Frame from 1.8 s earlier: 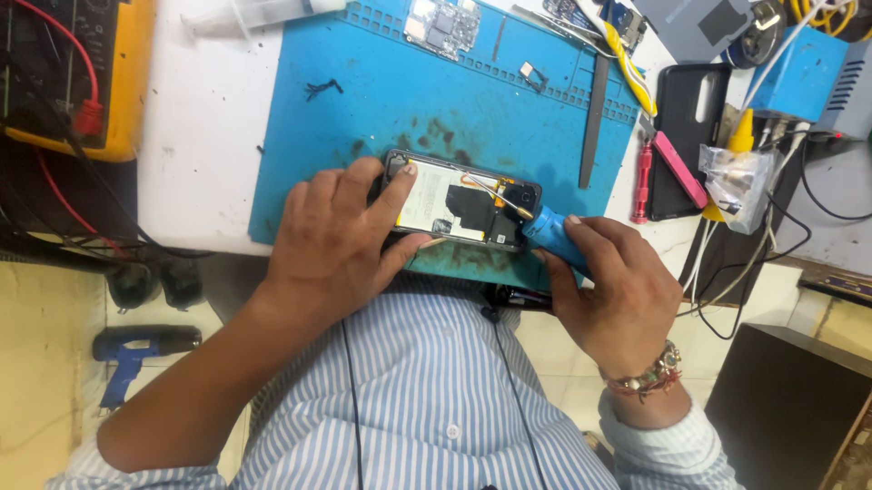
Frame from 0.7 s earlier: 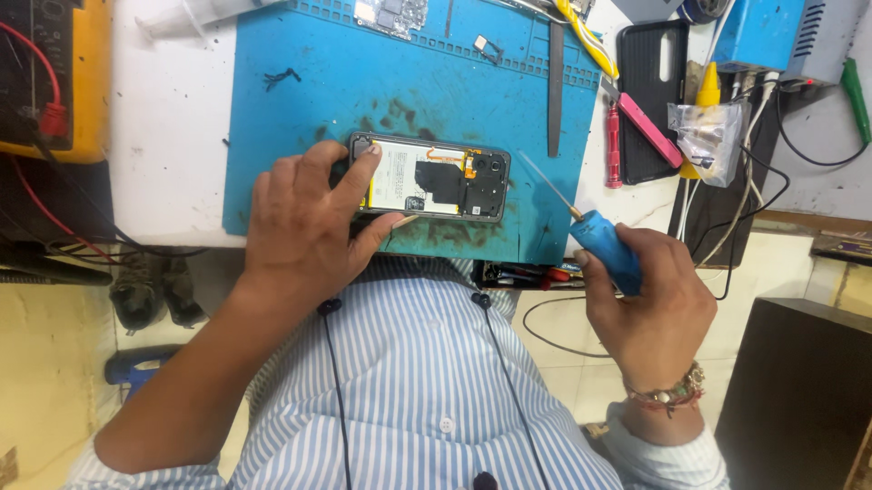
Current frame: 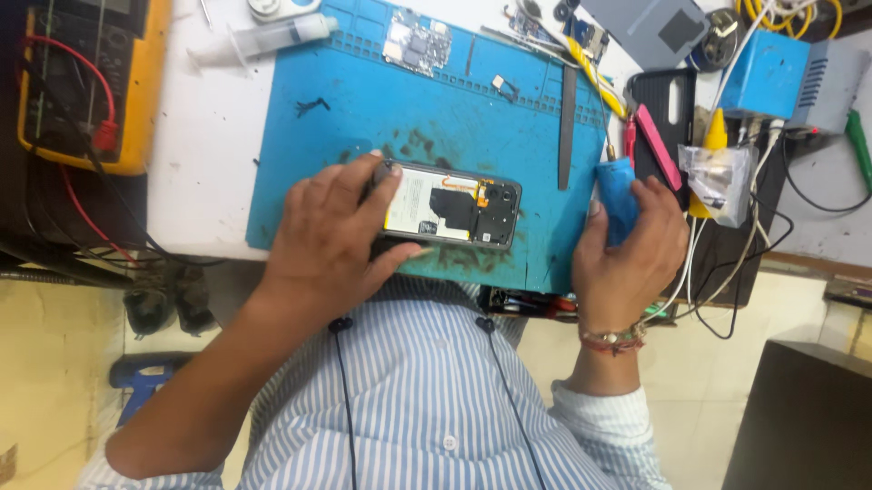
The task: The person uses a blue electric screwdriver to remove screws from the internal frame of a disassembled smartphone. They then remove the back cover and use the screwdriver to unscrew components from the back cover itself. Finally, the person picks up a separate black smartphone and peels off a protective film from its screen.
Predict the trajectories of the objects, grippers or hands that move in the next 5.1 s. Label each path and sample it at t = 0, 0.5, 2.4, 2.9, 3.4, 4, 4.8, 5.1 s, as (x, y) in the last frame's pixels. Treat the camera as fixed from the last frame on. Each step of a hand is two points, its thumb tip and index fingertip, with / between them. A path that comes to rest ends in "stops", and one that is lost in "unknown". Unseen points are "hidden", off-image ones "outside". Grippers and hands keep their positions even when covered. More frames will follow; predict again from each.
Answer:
blue electric screwdriver: (617, 195) (620, 208) (620, 208) (620, 208) (625, 211) (577, 229) (561, 237) (555, 240)
black smartphone with open back: (444, 207) (440, 204) (483, 201) stops
gray phone back cover: (651, 27) (651, 27) (642, 14) (525, 109) (454, 97) (461, 113) stops
left hand: (414, 254)/(388, 173) (415, 249)/(390, 173) (471, 263)/(477, 193) (484, 147)/(494, 136) (439, 137)/(443, 113) (450, 155)/(460, 141) (446, 161)/(458, 155) (445, 161)/(457, 152)
right hand: (599, 206)/(637, 189) (451, 226)/(501, 176) (670, 24)/outside (584, 189)/(629, 161) (600, 207)/(642, 190) (561, 247)/(587, 210) (537, 248)/(571, 222) (532, 252)/(565, 224)

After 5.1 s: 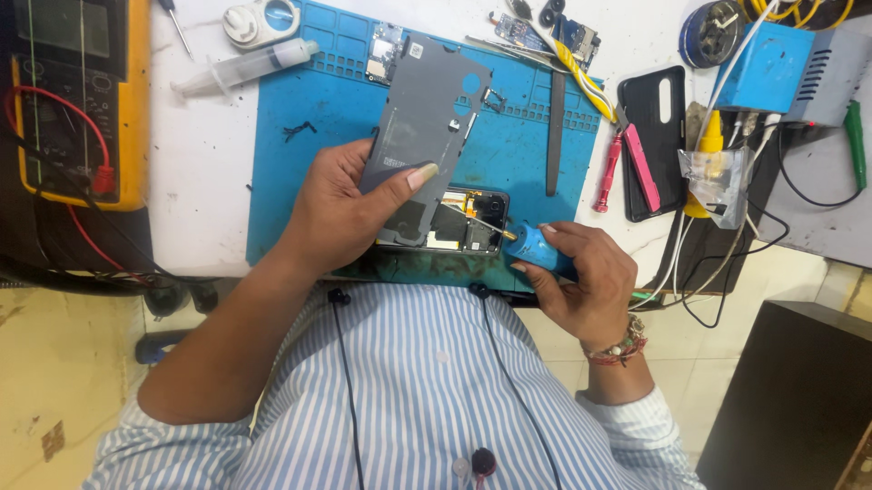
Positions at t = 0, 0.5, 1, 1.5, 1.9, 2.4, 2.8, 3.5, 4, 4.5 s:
blue electric screwdriver: (538, 250) (530, 255) (524, 260) (523, 269) (502, 272) (473, 283) (492, 279) (489, 249) (499, 242) (495, 248)
gray phone back cover: (425, 139) (416, 132) (405, 111) (377, 98) (377, 94) (355, 100) (360, 111) (437, 160) (441, 169) (440, 171)
left hand: (419, 177)/(432, 166) (412, 169)/(427, 156) (407, 148)/(421, 135) (397, 132)/(413, 119) (353, 125)/(423, 104) (253, 141)/(420, 89) (276, 134)/(432, 106) (332, 152)/(470, 166) (339, 164)/(480, 188) (344, 165)/(476, 185)
right hand: (517, 261)/(549, 233) (511, 267)/(541, 238) (506, 271)/(535, 241) (504, 279)/(537, 251) (485, 286)/(519, 255) (458, 297)/(489, 262) (475, 289)/(509, 257) (479, 259)/(514, 231) (487, 252)/(524, 225) (481, 262)/(516, 234)

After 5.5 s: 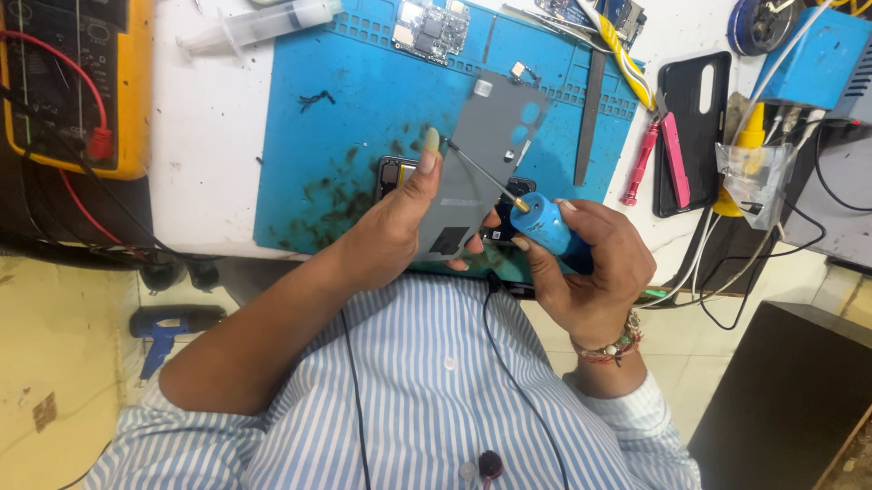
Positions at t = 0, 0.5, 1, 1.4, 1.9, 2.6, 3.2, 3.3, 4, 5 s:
blue electric screwdriver: (549, 227) (562, 222) (542, 230) (555, 222) (526, 223) (514, 231) (517, 234) (516, 235) (519, 233) (532, 227)
gray phone back cover: (480, 166) (467, 161) (423, 163) (453, 175) (465, 173) (462, 173) (458, 186) (459, 189) stops
left hand: (421, 153)/(494, 191) (428, 171)/(491, 181) (362, 164)/(388, 136) (447, 175)/(468, 167) (462, 192)/(489, 165) (459, 195)/(467, 176) (447, 199)/(457, 163) (447, 199)/(459, 163) (451, 197)/(453, 172) (452, 194)/(464, 148)
right hand: (525, 232)/(567, 207) (534, 231)/(580, 205) (517, 239)/(560, 214) (528, 232)/(574, 204) (505, 236)/(547, 207) (494, 243)/(536, 212) (496, 244)/(539, 216) (496, 245)/(539, 217) (499, 243)/(538, 215) (510, 238)/(553, 213)

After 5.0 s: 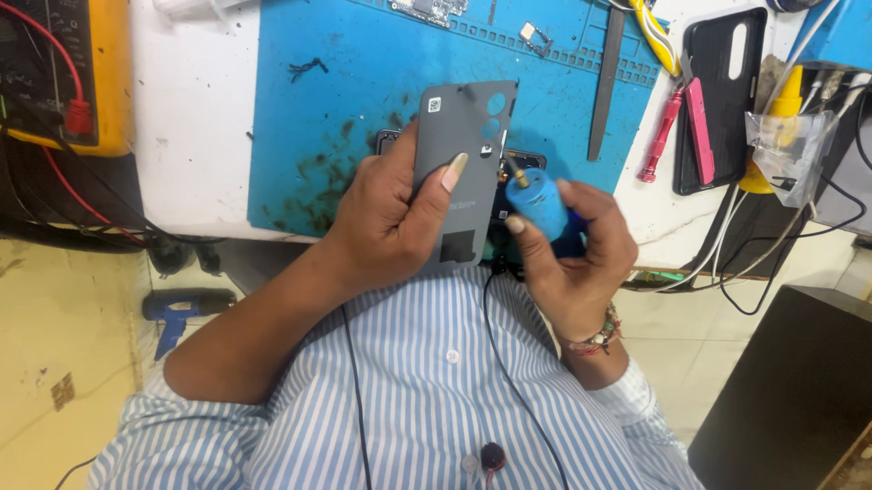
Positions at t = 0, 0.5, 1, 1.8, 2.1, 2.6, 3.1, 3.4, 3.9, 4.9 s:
blue electric screwdriver: (540, 204) (585, 204) (590, 226) (587, 234) (592, 236) (583, 238) (567, 244) (563, 245) (561, 248) (546, 255)
gray phone back cover: (461, 170) (443, 179) (376, 206) (369, 217) (368, 221) (374, 214) (399, 205) (410, 203) (422, 194) (409, 211)
left hand: (451, 169)/(464, 116) (439, 165)/(463, 158) (412, 183)/(409, 198) (407, 195)/(412, 206) (405, 204)/(408, 211) (411, 191)/(414, 201) (421, 181)/(418, 188) (428, 180)/(429, 180) (434, 174)/(442, 177) (434, 178)/(446, 190)
right hand: (516, 216)/(563, 188) (549, 213)/(603, 187) (562, 232)/(607, 202) (559, 242)/(607, 213) (563, 246)/(608, 216) (556, 247)/(600, 217) (542, 248)/(584, 222) (537, 252)/(581, 225) (536, 261)/(579, 232) (520, 266)/(562, 233)

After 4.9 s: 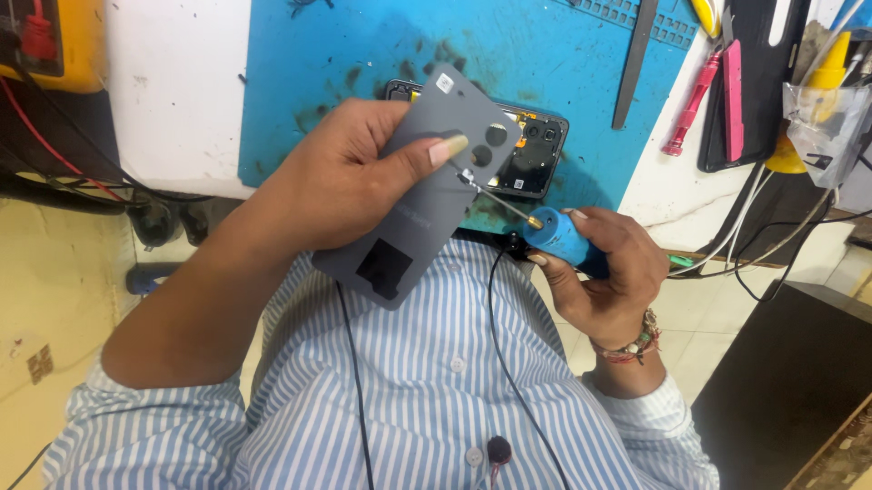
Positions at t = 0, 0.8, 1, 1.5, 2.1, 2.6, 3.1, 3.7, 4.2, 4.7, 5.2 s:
blue electric screwdriver: (561, 238) (559, 238) (558, 237) (578, 197) (706, 133) stops
black smartphone with open back: (518, 150) (518, 150) (518, 150) (518, 150) (518, 150) (518, 150) (518, 150) (518, 150) (485, 143) (493, 125) (518, 58)
gray phone back cover: (420, 186) (426, 161) (425, 158) (463, 192) (457, 149) (449, 153) (583, 107) (729, 42) (711, 21) stops
small SIM card tray: outside outside outside outside outside outside outside outside outside (650, 1) (722, 22)
left hand: (449, 151)/(459, 165) (443, 128)/(458, 134) (441, 125)/(457, 133) (464, 165)/(483, 149) (434, 114)/(469, 119) outside/(294, 7) (378, 37)/(440, 34) (468, 185)/(470, 109) (472, 198)/(487, 116) (470, 150)/(520, 106) (492, 38)/(499, 37)
right hand: (531, 249)/(577, 216) (534, 246)/(577, 218) (534, 244)/(579, 217) (549, 209)/(600, 185) (605, 137)/(663, 97) (460, 222)/(461, 214) (550, 183)/(539, 177) (696, 78)/(761, 46) outside outside (688, 62)/(703, 65)

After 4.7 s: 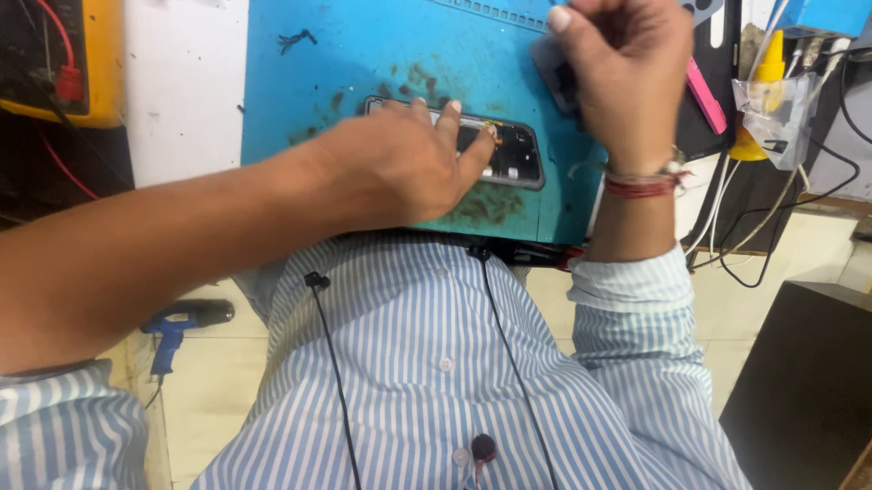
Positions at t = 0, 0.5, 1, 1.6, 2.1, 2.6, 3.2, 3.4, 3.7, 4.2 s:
black smartphone with open back: (461, 143) (472, 82) (439, 142) (454, 241) (446, 253) (441, 254) (449, 250) (445, 240) (451, 91) (432, 94)
small SIM card tray: (570, 27) (629, 39) (548, 97) (498, 198) (477, 219) (469, 224) hidden hidden hidden hidden
left hand: (443, 167)/(484, 126) (447, 67)/(456, 67) (417, 124)/(454, 115) (434, 260)/(418, 240) (425, 272)/(411, 252) (426, 273)/(411, 250) (429, 268)/(414, 246) (423, 260)/(411, 247) (449, 111)/(452, 92) (323, 40)/(466, 62)
right hand: (562, 14)/(572, 14) (626, 77)/(640, 79) (580, 115)/(582, 106) (513, 200)/(511, 184) (495, 229)/(485, 218) (482, 249)/(475, 231) (488, 271)/(489, 232) (518, 242)/(529, 211) (463, 198)/(457, 161) (457, 199)/(450, 172)

